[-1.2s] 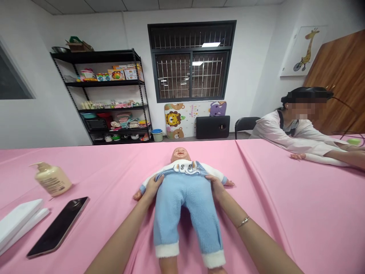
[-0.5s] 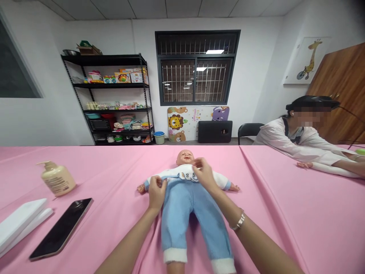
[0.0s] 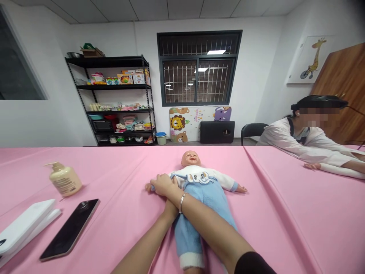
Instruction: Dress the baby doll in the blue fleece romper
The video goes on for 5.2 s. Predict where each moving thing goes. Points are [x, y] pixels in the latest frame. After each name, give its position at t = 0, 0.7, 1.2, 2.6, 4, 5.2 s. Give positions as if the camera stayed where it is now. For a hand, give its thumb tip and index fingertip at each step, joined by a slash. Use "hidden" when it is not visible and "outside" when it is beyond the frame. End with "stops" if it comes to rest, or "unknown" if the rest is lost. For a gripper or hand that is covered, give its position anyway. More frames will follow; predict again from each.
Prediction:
blue fleece romper: [201, 198] [199, 201] [192, 200] [198, 198] [205, 207] [197, 202]
left hand: [182, 189]/[180, 178] [181, 186]/[176, 173] [159, 174]/[158, 172] [213, 177]/[218, 169] [207, 184]/[214, 174] [214, 187]/[220, 169]
right hand: [157, 189]/[154, 183] [178, 174]/[178, 177] [179, 166]/[180, 163] [218, 177]/[217, 182] [211, 184]/[207, 173] [218, 173]/[218, 177]

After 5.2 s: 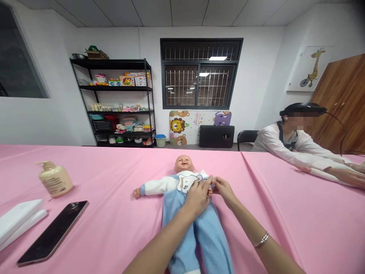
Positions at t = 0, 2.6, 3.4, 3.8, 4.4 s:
left hand: [206, 193]/[212, 175] [175, 184]/[171, 188] [175, 193]/[178, 190] [177, 194]/[176, 198] [172, 196]/[168, 198]
right hand: [211, 179]/[211, 183] [202, 182]/[195, 182] [190, 200]/[193, 188] [194, 188]/[195, 193] [200, 192]/[207, 196]

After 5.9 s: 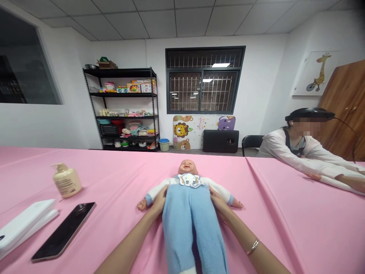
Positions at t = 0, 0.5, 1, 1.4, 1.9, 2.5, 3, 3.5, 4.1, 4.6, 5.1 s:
left hand: [172, 193]/[174, 189] [171, 197]/[173, 201] [170, 198]/[175, 198] [169, 194]/[169, 194] [173, 189]/[170, 195] [173, 189]/[170, 195] [174, 190]/[171, 196] [170, 186]/[169, 192] [171, 188]/[170, 191] [168, 186]/[168, 188] [169, 187]/[169, 192]

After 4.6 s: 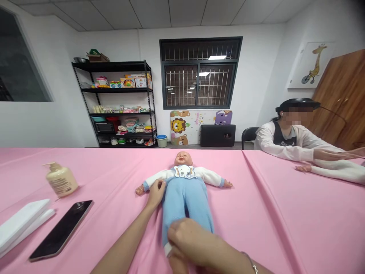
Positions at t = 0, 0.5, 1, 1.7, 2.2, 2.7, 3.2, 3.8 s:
left hand: [165, 182]/[166, 184] [166, 183]/[166, 187] [166, 185]/[166, 189] [166, 182]/[166, 186] [172, 174]/[176, 170] [172, 169]/[176, 170] [170, 169]/[171, 171] [171, 168]/[172, 172]
right hand: [172, 251]/[176, 249] [167, 268]/[170, 264] [162, 273]/[170, 266] [200, 185]/[199, 187] stops

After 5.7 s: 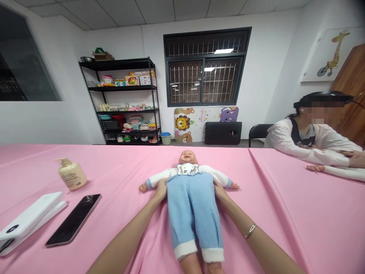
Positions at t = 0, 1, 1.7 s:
left hand: [172, 184]/[175, 184] [165, 184]/[169, 181] [167, 182]/[167, 181]
right hand: [207, 182]/[204, 177] [168, 266]/[172, 266] [203, 219]/[200, 217]

